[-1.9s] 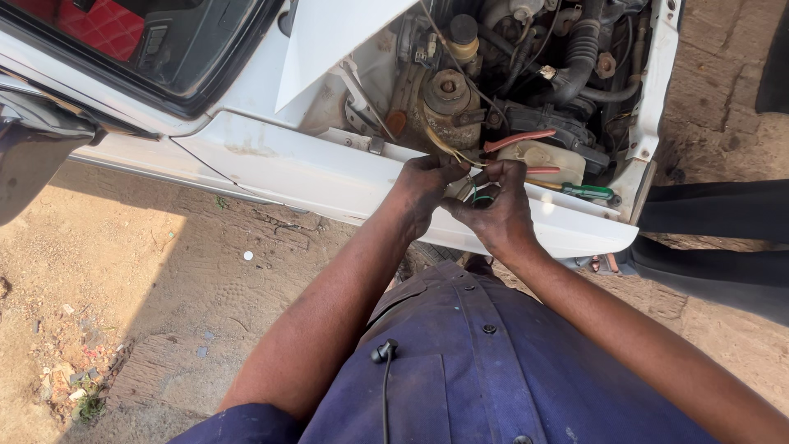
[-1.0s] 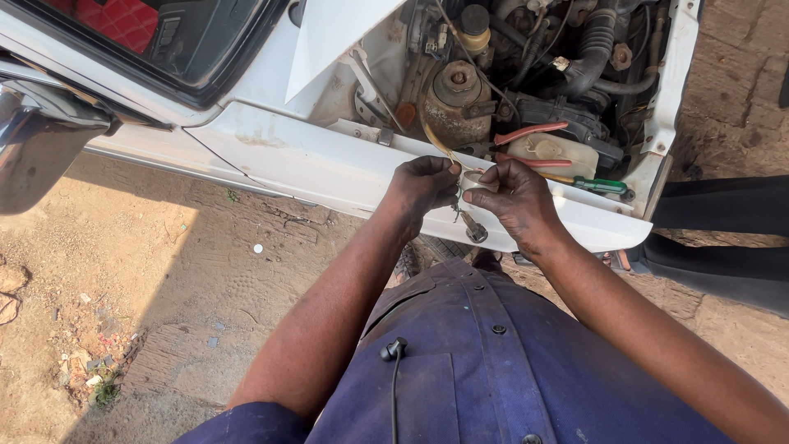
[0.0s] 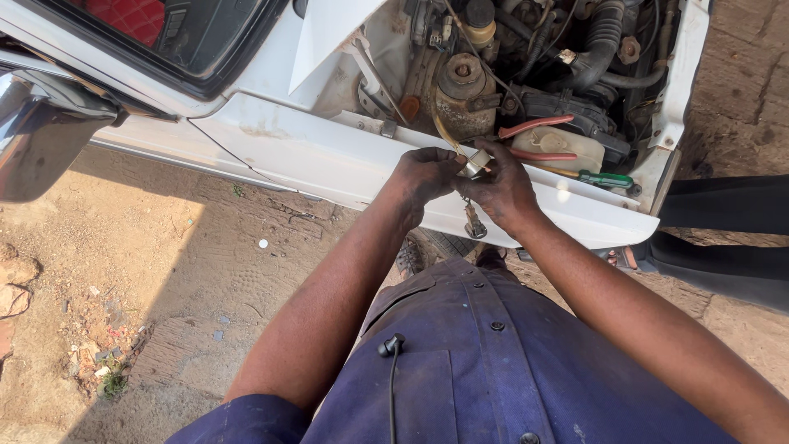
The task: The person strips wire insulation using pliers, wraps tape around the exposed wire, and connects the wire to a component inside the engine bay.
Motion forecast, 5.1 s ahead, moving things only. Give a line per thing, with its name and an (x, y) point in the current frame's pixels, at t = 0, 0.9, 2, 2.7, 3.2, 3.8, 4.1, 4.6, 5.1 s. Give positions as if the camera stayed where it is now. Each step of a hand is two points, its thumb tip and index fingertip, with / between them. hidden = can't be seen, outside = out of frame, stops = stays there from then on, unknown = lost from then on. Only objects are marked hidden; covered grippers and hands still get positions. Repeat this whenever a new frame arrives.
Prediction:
roll of white tape: (475, 164) (458, 176) (456, 178) (471, 184) (460, 175) (429, 183) (432, 183) (429, 180) (455, 190)
yellow-sleeved wire with bulb socket: (459, 150) (460, 152) (459, 156) (449, 155) (463, 157) (444, 157) stops
left hand: (462, 157)/(462, 165) (463, 155)/(461, 161) (458, 158)/(457, 165) (455, 160)/(451, 165) (463, 161)/(461, 168) (456, 183)/(445, 167) (454, 191)/(444, 169) (442, 184)/(419, 165) (431, 184)/(431, 181)
right hand: (452, 184)/(479, 138) (449, 197)/(490, 151) (452, 192)/(474, 163) (457, 206)/(476, 188) (447, 193)/(480, 149) (463, 177)/(461, 161) (466, 180)/(464, 165) (462, 186)/(457, 169) (453, 174)/(447, 187)

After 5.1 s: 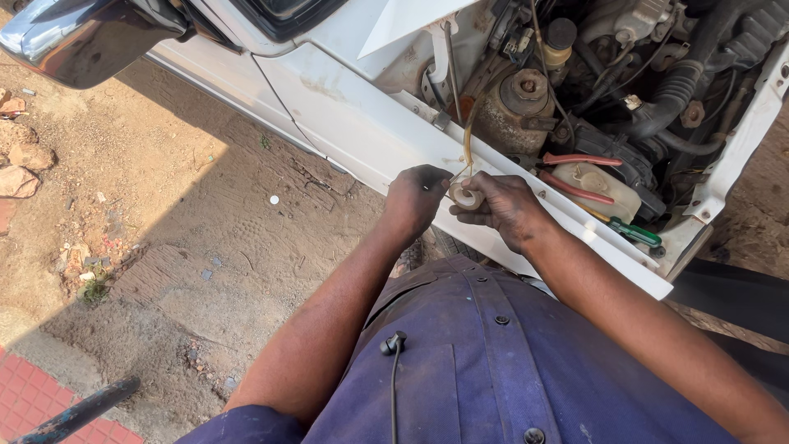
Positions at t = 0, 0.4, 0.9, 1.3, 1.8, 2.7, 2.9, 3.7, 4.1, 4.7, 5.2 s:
roll of white tape: (466, 194) (454, 157) (444, 163) (459, 188) (446, 153) (459, 159) (450, 165) (475, 191) (508, 191) (579, 190) (544, 124)
yellow-sleeved wire with bulb socket: (469, 164) (462, 176) (465, 163) (465, 164) (467, 158) (471, 147) (471, 158) (483, 168) (487, 171) (489, 171) (487, 157)
left hand: (445, 181)/(446, 179) (457, 190)/(444, 184) (446, 165)/(445, 180) (448, 169)/(442, 181) (449, 176)/(443, 192) (454, 183)/(441, 191) (459, 183)/(450, 197) (481, 176)/(475, 185) (491, 182)/(482, 193) (490, 185)/(483, 210) (482, 179)/(469, 178)
right hand: (469, 178)/(460, 189) (483, 154)/(469, 155) (466, 186)/(457, 173) (460, 175)/(451, 185) (469, 165)/(464, 172) (475, 164)/(474, 171) (454, 166)/(461, 183) (473, 199)/(476, 181) (480, 211)/(483, 201) (559, 195)/(555, 190) (528, 138)/(550, 97)

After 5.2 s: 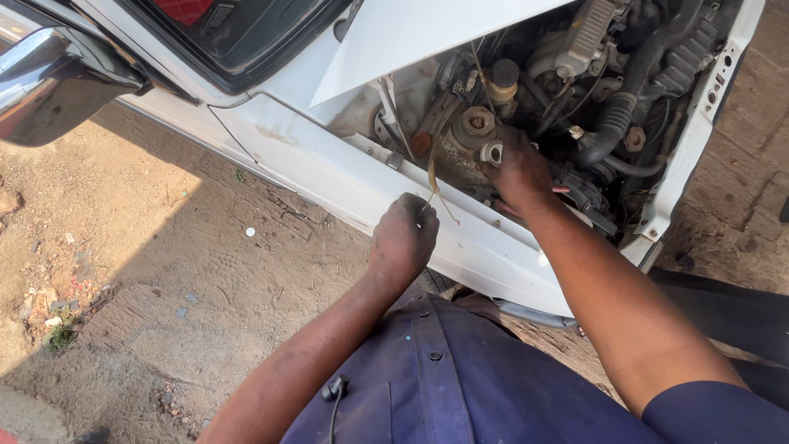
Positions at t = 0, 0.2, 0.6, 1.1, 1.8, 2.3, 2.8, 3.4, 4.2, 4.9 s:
yellow-sleeved wire with bulb socket: (434, 190) (430, 194) (433, 199) (439, 209) (445, 209) (437, 210) (436, 212) (435, 210) (440, 209) (445, 212)
left hand: (430, 211)/(420, 211) (422, 209)/(429, 216) (413, 201)/(433, 216) (429, 227)/(437, 222) (439, 215)/(449, 220) (431, 211)/(442, 216) (429, 206)/(442, 214) (437, 220)/(442, 215) stops
right hand: (480, 167)/(495, 128) (477, 171)/(494, 135) (459, 215)/(467, 191) (443, 224)/(447, 219) (443, 227)/(442, 217) (452, 230)/(454, 223) (455, 221)/(452, 218) (446, 230)/(444, 222) (456, 239)/(442, 212) (451, 233)/(455, 223)

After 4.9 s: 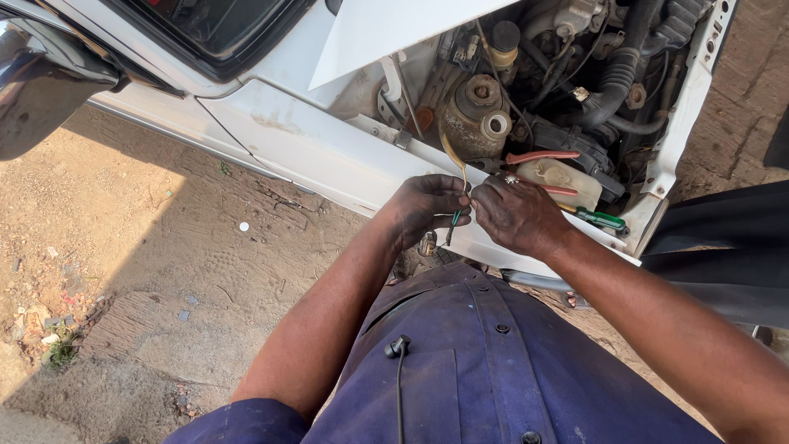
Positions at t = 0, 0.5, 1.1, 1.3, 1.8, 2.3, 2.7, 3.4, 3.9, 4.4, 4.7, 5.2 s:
roll of white tape: (497, 125) (497, 125) (497, 125) (497, 125) (497, 125) (497, 125) (497, 125) (497, 125) (497, 125) (505, 123) (515, 126) (485, 198)
yellow-sleeved wire with bulb socket: (466, 187) (467, 189) (469, 191) (466, 187) (465, 192) (465, 185) (456, 189) (465, 187) (455, 188) (450, 173) (447, 175) (440, 174)
left hand: (462, 200)/(463, 191) (462, 202)/(464, 194) (462, 203)/(465, 194) (462, 200)/(465, 193) (460, 205)/(462, 195) (457, 202)/(462, 194) (452, 203)/(455, 197) (459, 203)/(462, 195) (452, 206)/(456, 195) (454, 204)/(454, 197) (455, 206)/(452, 197) (455, 199)/(446, 192)
right hand: (474, 209)/(478, 199) (477, 223)/(482, 194) (474, 206)/(477, 209) (480, 222)/(487, 198) (471, 210)/(477, 208) (482, 218)/(478, 198) (461, 207)/(462, 210) (482, 215)/(478, 200) (471, 204)/(471, 209) (503, 147)/(509, 127) (507, 147)/(514, 130) (479, 216)/(486, 213)

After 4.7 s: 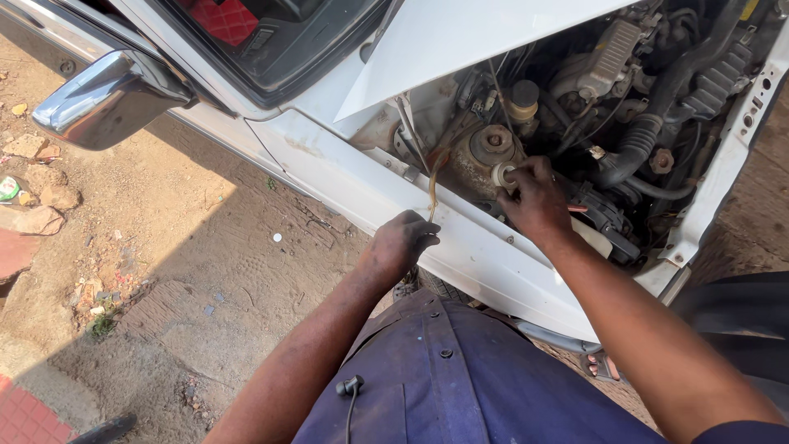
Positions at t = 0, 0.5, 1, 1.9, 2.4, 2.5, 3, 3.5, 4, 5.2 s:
roll of white tape: (505, 175) (464, 236) (462, 243) (444, 244) (424, 245) (424, 244) (423, 245) (417, 237) (412, 218) (410, 210)
yellow-sleeved wire with bulb socket: (433, 210) (427, 208) (429, 199) (424, 220) (421, 223) (420, 223) (417, 223) (424, 210) (439, 207) (431, 204)
left hand: (436, 239)/(435, 230) (438, 233)/(431, 225) (434, 225)/(425, 211) (420, 238)/(420, 233) (410, 234)/(401, 224) (409, 235)/(398, 225) (404, 237)/(406, 236) (401, 238)/(399, 238) (420, 236)/(424, 254) (411, 230)/(402, 234)
right hand: (498, 194)/(506, 179) (458, 252)/(467, 250) (457, 256)/(463, 256) (446, 255)/(445, 253) (431, 247)/(422, 244) (430, 247)/(421, 242) (429, 252)/(421, 246) (436, 240)/(427, 238) (418, 220)/(423, 221) (426, 220)/(426, 225)

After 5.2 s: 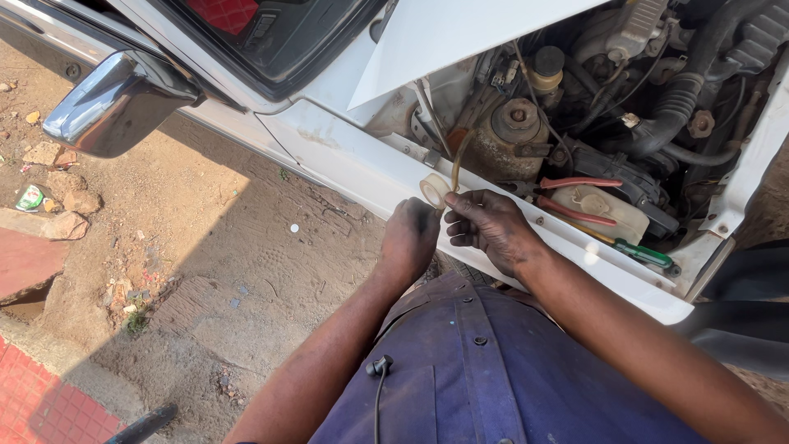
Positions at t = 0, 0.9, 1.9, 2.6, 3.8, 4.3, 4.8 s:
roll of white tape: (435, 191) (433, 194) (436, 194) (459, 207) (448, 188) (466, 213) (443, 193)
yellow-sleeved wire with bulb socket: (455, 183) (458, 181) (461, 184) (447, 190) (454, 165) (461, 189) (470, 180)
left hand: (437, 211)/(427, 217) (441, 215)/(431, 224) (443, 214)/(437, 217) (435, 211)/(422, 218) (441, 210)/(431, 218) (450, 207)/(443, 211) (457, 209)/(455, 216)
right hand: (453, 200)/(452, 205) (447, 195)/(454, 201) (447, 196)/(450, 206) (460, 184)/(453, 201) (472, 193)/(461, 194) (471, 198)/(459, 208) (452, 190)/(453, 201)

